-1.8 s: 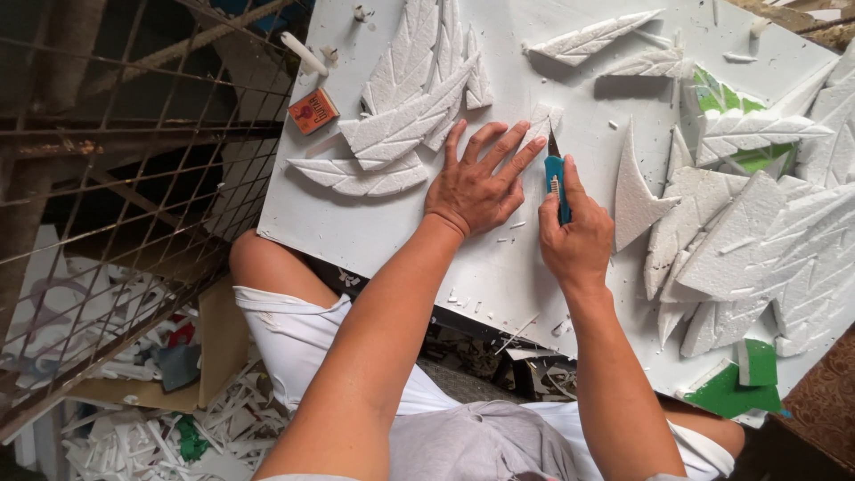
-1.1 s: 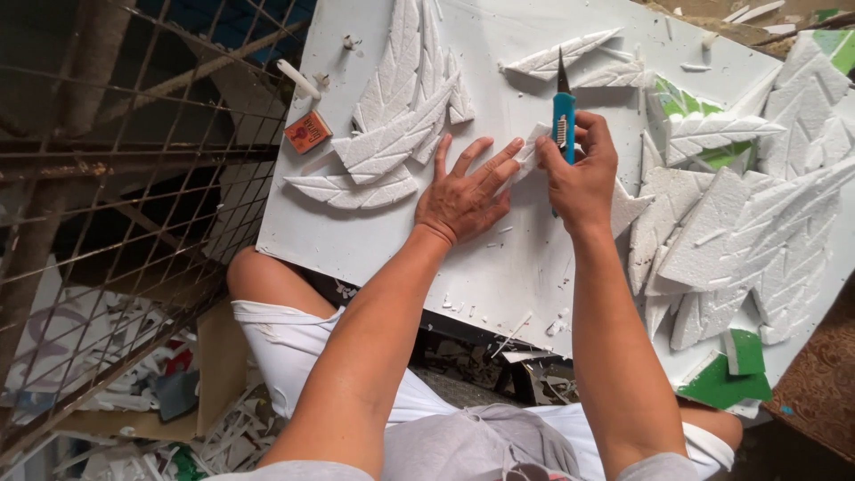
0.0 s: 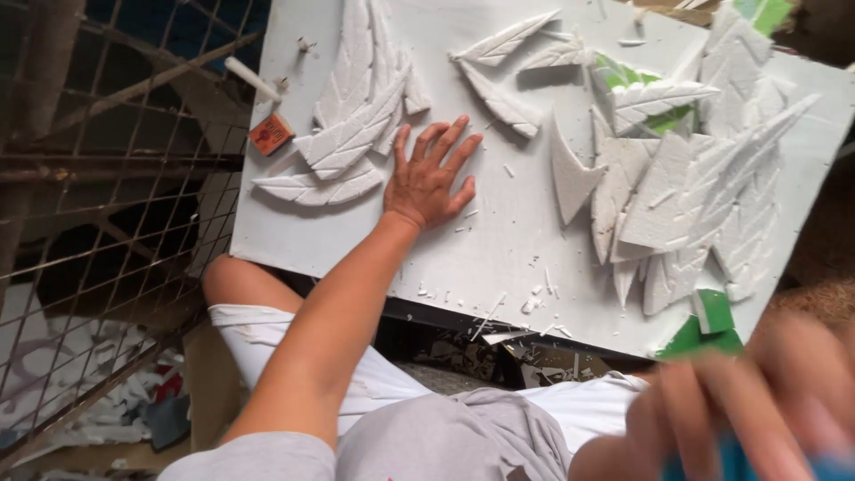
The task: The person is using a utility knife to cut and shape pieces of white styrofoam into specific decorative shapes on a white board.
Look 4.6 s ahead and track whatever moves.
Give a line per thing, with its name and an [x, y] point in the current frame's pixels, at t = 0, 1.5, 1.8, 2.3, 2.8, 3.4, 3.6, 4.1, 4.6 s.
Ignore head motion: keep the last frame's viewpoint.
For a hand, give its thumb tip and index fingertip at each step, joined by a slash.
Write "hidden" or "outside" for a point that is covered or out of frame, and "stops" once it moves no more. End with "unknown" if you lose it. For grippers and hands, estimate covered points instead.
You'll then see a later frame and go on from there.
blue utility knife: [735, 462] [610, 406] [588, 336] [530, 222] [528, 192] [549, 185] [536, 195] [526, 194] [523, 192]
small styrofoam leaf: [553, 56] [553, 56] [548, 33] [486, 212] [493, 166] [491, 167] [491, 172] stops
left hand: [468, 174]/[479, 130] [505, 46]/[502, 16] [526, 56]/[520, 43] [471, 219]/[475, 197] [485, 168]/[490, 155] [481, 160]/[503, 152] [480, 163]/[500, 158] stops
right hand: [826, 355]/[807, 336] [625, 405]/[601, 399] [588, 330]/[581, 326] [498, 225]/[507, 207] [490, 185]/[507, 182] [558, 200]/[546, 178] [535, 205]/[536, 173] [527, 208]/[527, 179] [526, 204]/[525, 175]

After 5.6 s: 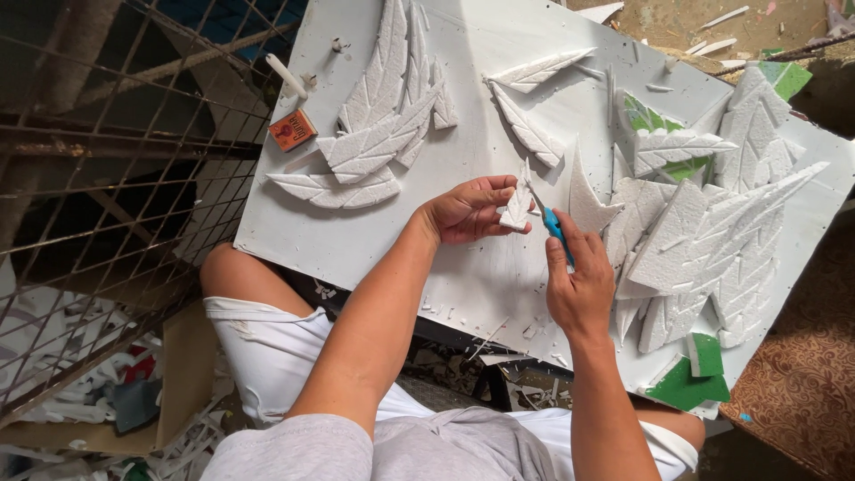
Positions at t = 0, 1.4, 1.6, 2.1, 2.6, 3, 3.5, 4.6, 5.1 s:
blue utility knife: [552, 224] [549, 209] [549, 209] [545, 194] [546, 190] [545, 193] [562, 159] [580, 156] [591, 158]
right hand: [555, 238]/[557, 210] [551, 219]/[553, 192] [552, 222]/[554, 193] [547, 203]/[549, 176] [548, 199]/[549, 172] [547, 204]/[548, 177] [521, 165]/[527, 160] [543, 157]/[537, 162] [557, 147]/[552, 157]

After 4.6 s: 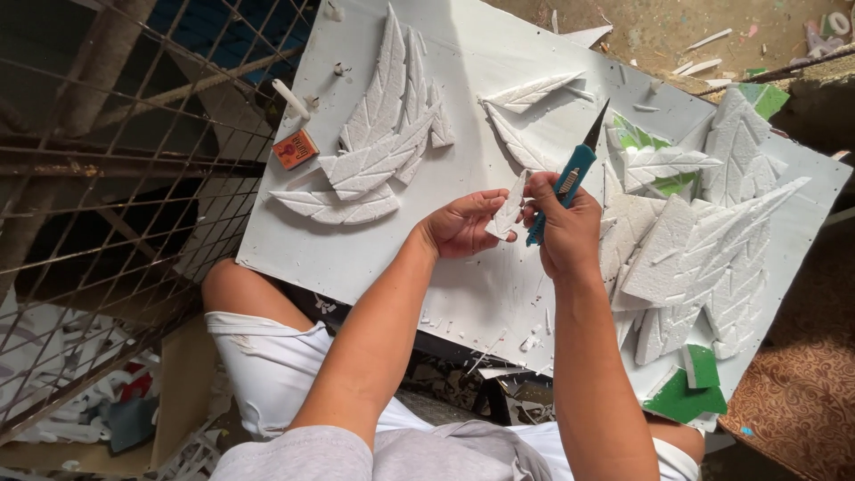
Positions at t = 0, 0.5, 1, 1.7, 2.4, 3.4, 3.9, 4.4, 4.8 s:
blue utility knife: [572, 174] [582, 175] [565, 229] [558, 274] [543, 230] [540, 236] [539, 234] [541, 226] [497, 293]
small styrofoam leaf: [508, 212] [507, 212] [511, 209] [509, 201] [504, 193] [495, 240] [492, 232] [491, 214] [491, 214]
left hand: [500, 202]/[514, 200] [502, 202]/[514, 197] [506, 205]/[514, 200] [501, 197]/[519, 183] [499, 193]/[510, 176] [494, 263]/[483, 234] [488, 256]/[477, 239] [490, 229]/[475, 228] [486, 227]/[473, 227]
right hand: [536, 175]/[531, 179] [550, 165]/[545, 175] [527, 228]/[531, 224] [542, 277]/[544, 248] [525, 246]/[531, 219] [508, 245]/[522, 235] [504, 246]/[518, 234] [521, 229]/[521, 222] [510, 280]/[484, 272]

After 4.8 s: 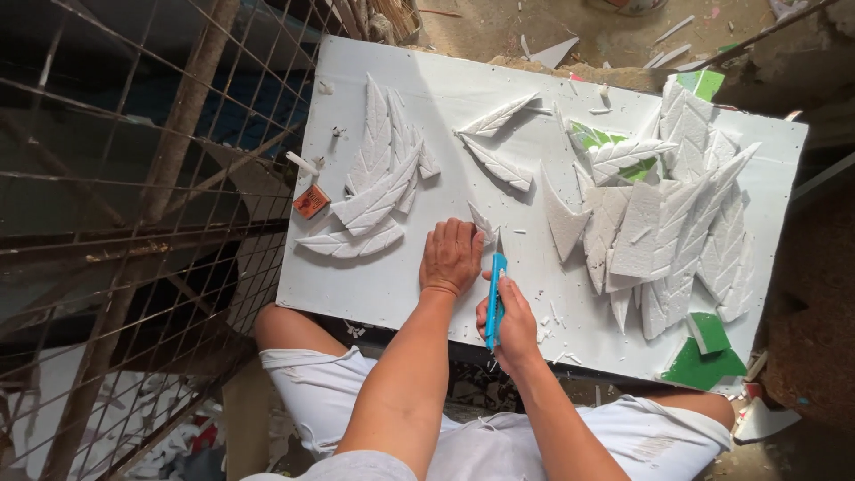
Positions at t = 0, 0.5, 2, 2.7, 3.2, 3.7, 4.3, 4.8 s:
blue utility knife: [497, 290] [490, 286] [483, 270] [488, 266] [489, 170] [522, 227] [509, 220] [514, 225]
right hand: [505, 277]/[483, 274] [501, 270]/[474, 270] [492, 254]/[468, 254] [497, 249]/[474, 246] [482, 192]/[489, 180] [510, 243]/[520, 245] [484, 233]/[496, 230] [488, 235]/[501, 231]

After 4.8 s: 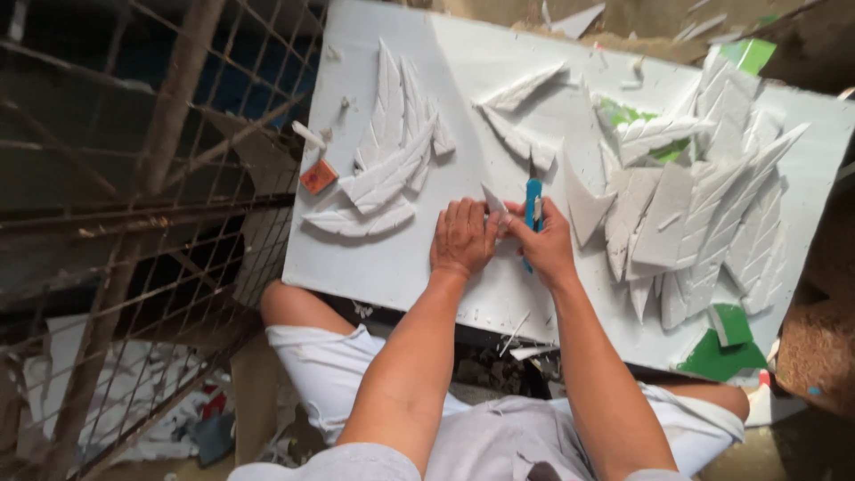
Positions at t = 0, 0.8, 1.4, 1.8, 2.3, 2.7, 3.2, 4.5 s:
blue utility knife: [533, 207] [539, 228] [539, 255] [535, 250] [510, 237] [508, 236] [507, 232] [507, 223]
small styrofoam leaf: [496, 206] [488, 198] [483, 179] [470, 179] stops
left hand: [497, 218]/[482, 217] [493, 212]/[478, 210] [497, 193]/[483, 182] [494, 184]/[485, 172] stops
right hand: [505, 216]/[518, 212] [534, 242]/[538, 223] [541, 255]/[537, 242] [541, 246]/[540, 225] [519, 230]/[516, 208] [516, 225]/[510, 206] [515, 222]/[508, 203] [511, 215]/[504, 198]

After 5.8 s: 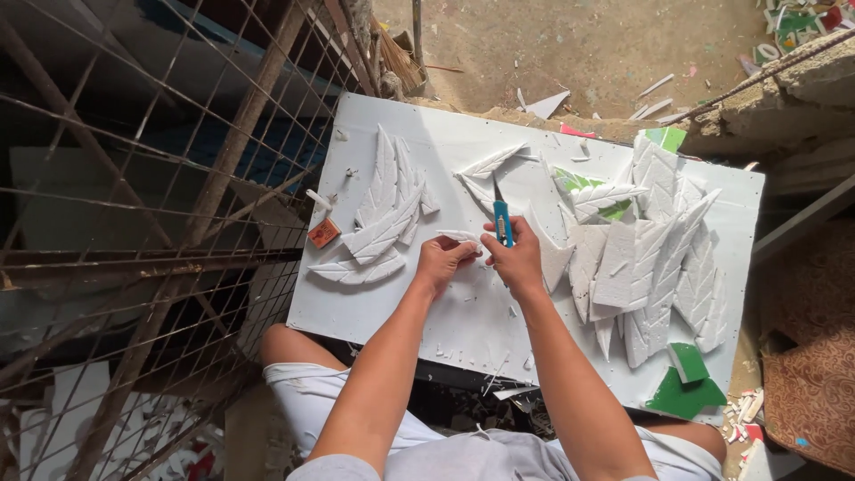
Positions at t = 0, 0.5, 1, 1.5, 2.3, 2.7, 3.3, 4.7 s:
blue utility knife: [501, 220] [493, 218] [508, 245] [508, 217] [496, 272] [479, 276] [479, 272] [482, 261]
small styrofoam leaf: [461, 238] [461, 238] [468, 242] [480, 251] [466, 234] [467, 235] [464, 234] [458, 233]
right hand: [484, 235]/[494, 224] [487, 234]/[490, 224] [485, 248]/[496, 251] [500, 239]/[505, 229] [494, 289]/[499, 261] [478, 292]/[482, 265] [478, 287]/[483, 263] [483, 275]/[487, 254]

